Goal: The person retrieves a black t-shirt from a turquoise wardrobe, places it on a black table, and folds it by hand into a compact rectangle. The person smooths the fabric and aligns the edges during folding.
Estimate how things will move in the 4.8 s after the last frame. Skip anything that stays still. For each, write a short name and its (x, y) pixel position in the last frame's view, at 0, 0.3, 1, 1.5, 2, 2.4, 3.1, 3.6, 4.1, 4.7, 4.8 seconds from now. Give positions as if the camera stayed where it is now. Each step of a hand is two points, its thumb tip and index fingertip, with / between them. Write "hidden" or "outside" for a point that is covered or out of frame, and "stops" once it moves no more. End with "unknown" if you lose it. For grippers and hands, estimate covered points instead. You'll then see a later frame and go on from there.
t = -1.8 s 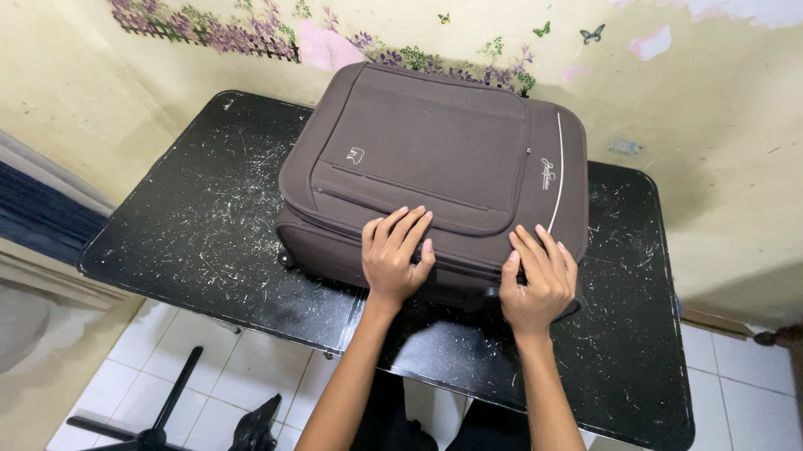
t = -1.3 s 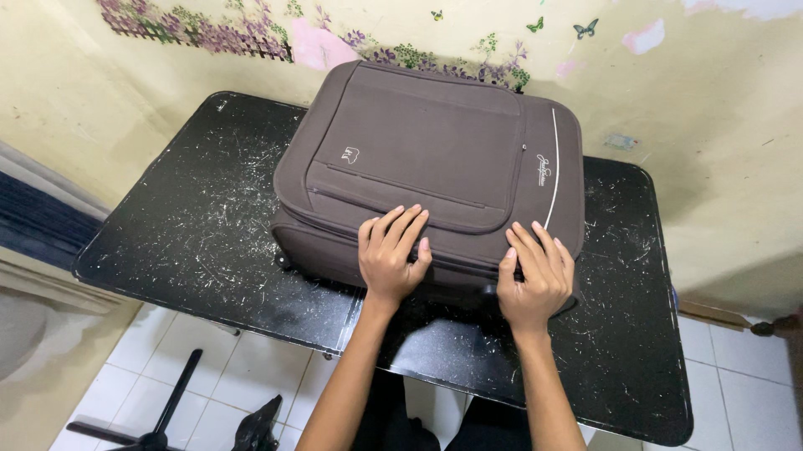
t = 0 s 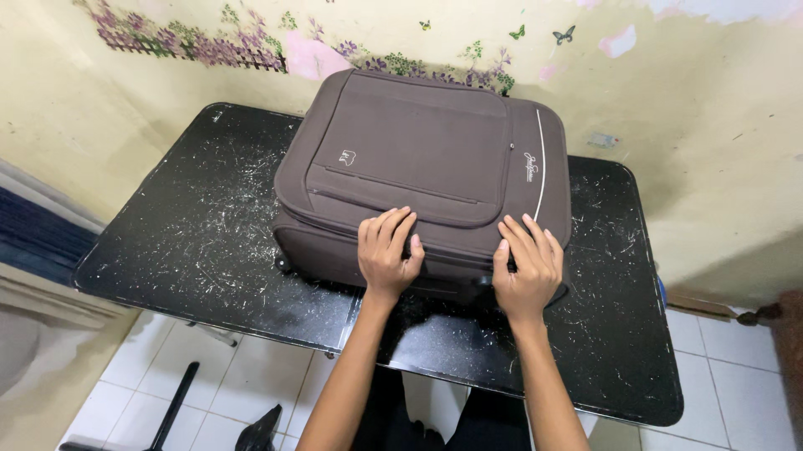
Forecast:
brown fabric suitcase: (422, 178) (422, 178) (420, 173) (434, 173) (429, 177) (420, 172) (406, 162) (399, 161) (400, 160) (410, 173) (410, 173)
left hand: (415, 234)/(411, 215) (420, 240)/(406, 229) (422, 236)/(403, 223) (438, 244)/(405, 225) (429, 246)/(397, 227) (421, 242)/(390, 223) (405, 224)/(373, 208) (399, 206)/(367, 200) (385, 204)/(365, 193) (481, 288)/(443, 263) (501, 303)/(468, 274)
right hand: (506, 241)/(502, 225) (504, 242)/(502, 225) (583, 251)/(568, 227) (577, 260)/(557, 256) (575, 276)/(557, 272) (561, 263)/(546, 255) (530, 232)/(514, 229) (518, 219)/(498, 217) (513, 238)/(488, 235) (509, 277)/(500, 258) (500, 291)/(504, 266)

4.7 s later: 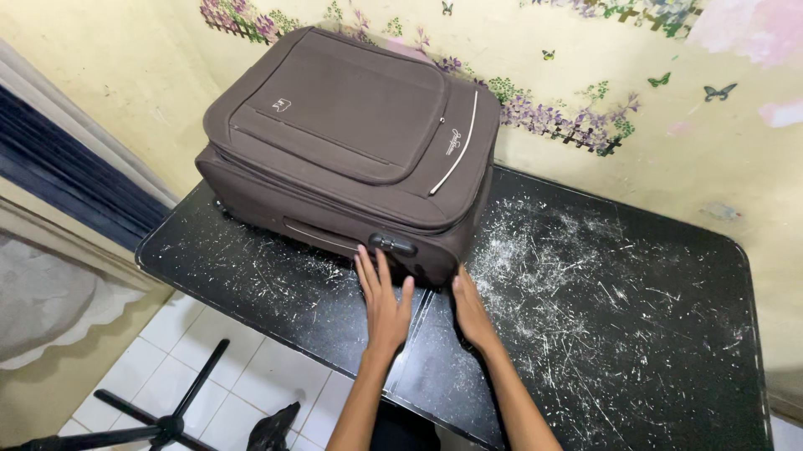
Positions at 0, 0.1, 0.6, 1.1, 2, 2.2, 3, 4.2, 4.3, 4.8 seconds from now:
left hand: (412, 278)/(377, 247) (434, 299)/(404, 264) (445, 351)/(434, 317) (470, 418)/(460, 378) outside outside outside outside outside outside
right hand: (459, 278)/(459, 260) (449, 292)/(462, 269) (460, 361)/(475, 322) (506, 432)/(515, 393) outside outside outside outside outside outside

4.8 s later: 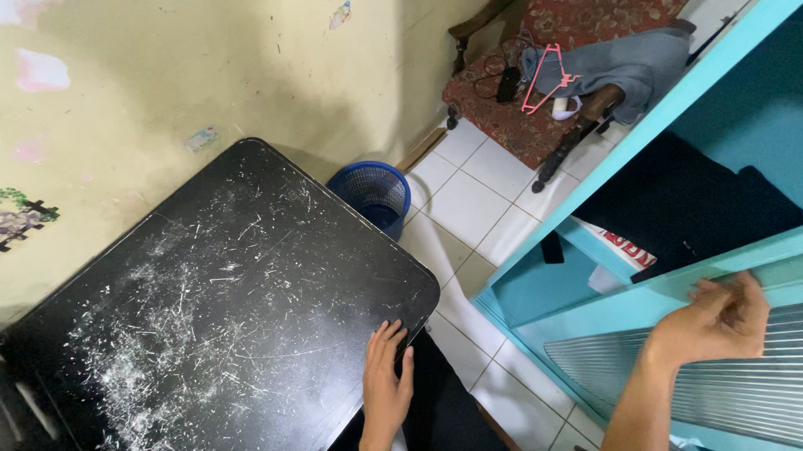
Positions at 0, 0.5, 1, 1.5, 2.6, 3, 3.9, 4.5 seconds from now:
turquoise wardrobe door with ribbed glass: (684, 357) (707, 378) (727, 392) (744, 397) (755, 405) (760, 408) (758, 413) (736, 449)
left hand: (408, 348)/(404, 330) (408, 349)/(405, 330) (409, 347)/(405, 330) (411, 346)/(406, 330) (414, 343)/(408, 325) (416, 343)/(408, 324) (418, 343)/(411, 323) (480, 341)/(477, 322)
right hand: (732, 287)/(730, 270) (778, 323)/(780, 301) outside outside outside outside outside (669, 284)/(694, 277)

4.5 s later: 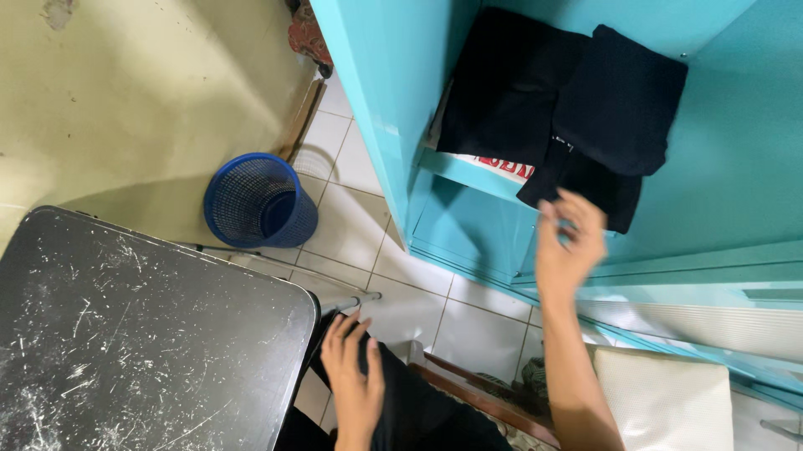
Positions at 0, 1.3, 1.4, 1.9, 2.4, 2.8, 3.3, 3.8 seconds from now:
black t-shirt with smartfren logo: (499, 113) (430, 285) (421, 310) (320, 409) outside outside outside outside
left hand: (373, 342)/(368, 321) (344, 340)/(377, 315) (327, 347)/(375, 323) outside/(285, 413) outside outside outside outside
right hand: (545, 211)/(564, 197) (464, 276)/(453, 258) (451, 292)/(439, 274) outside/(316, 378) outside outside outside outside/(251, 439)

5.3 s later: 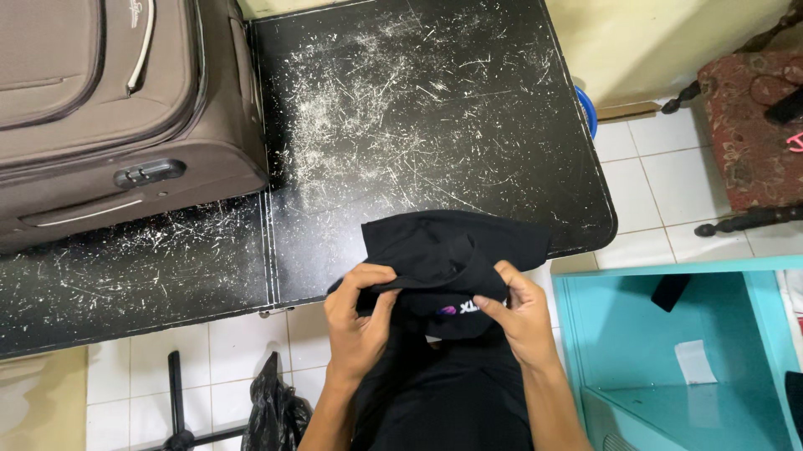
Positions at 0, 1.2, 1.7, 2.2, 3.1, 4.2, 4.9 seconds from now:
black t-shirt with smartfren logo: (442, 269) (450, 273) (426, 260) (432, 323) (428, 215) (414, 205) (427, 203)
left hand: (394, 284)/(387, 275) (410, 275)/(408, 253) (303, 255)/(314, 253) (217, 261)/(235, 260) (238, 201)/(239, 176) (359, 249)/(353, 216) (344, 254)/(341, 224)
right hand: (470, 299)/(478, 286) (432, 351)/(472, 267) (521, 270)/(510, 241) (609, 286)/(584, 281) (603, 88)/(591, 76) (514, 162)/(516, 157) (428, 204)/(449, 166)

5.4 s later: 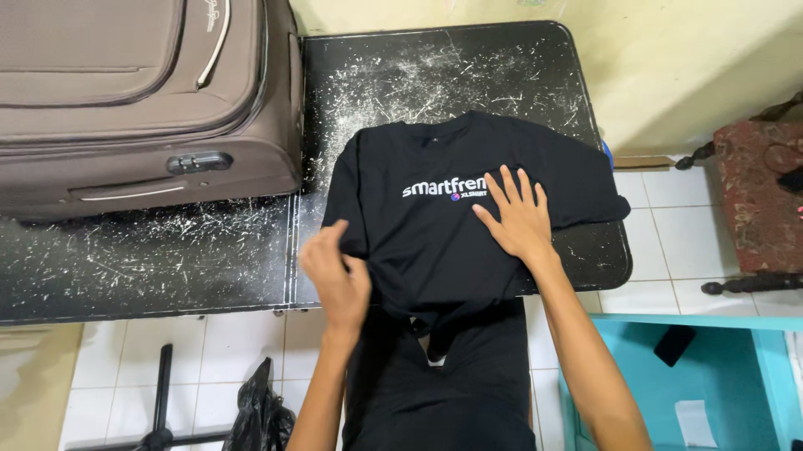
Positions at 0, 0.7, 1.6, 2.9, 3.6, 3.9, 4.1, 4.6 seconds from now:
black t-shirt with smartfren logo: (445, 219) (441, 178) (440, 171) (446, 194) (449, 198) (448, 206) (449, 209) (449, 194)
left hand: (347, 259)/(339, 224) (403, 157)/(377, 123) (382, 140)/(366, 123) (377, 158)/(370, 139) (415, 258)/(387, 224) (395, 285)/(379, 252) (395, 293)/(372, 265) (395, 196)/(364, 171)
right hand: (477, 210)/(489, 174) (472, 128)/(482, 95) (483, 113)/(489, 90) (496, 140)/(500, 115) (488, 150)/(503, 114) (497, 173)/(509, 131) (507, 181)/(515, 137) (467, 141)/(477, 104)

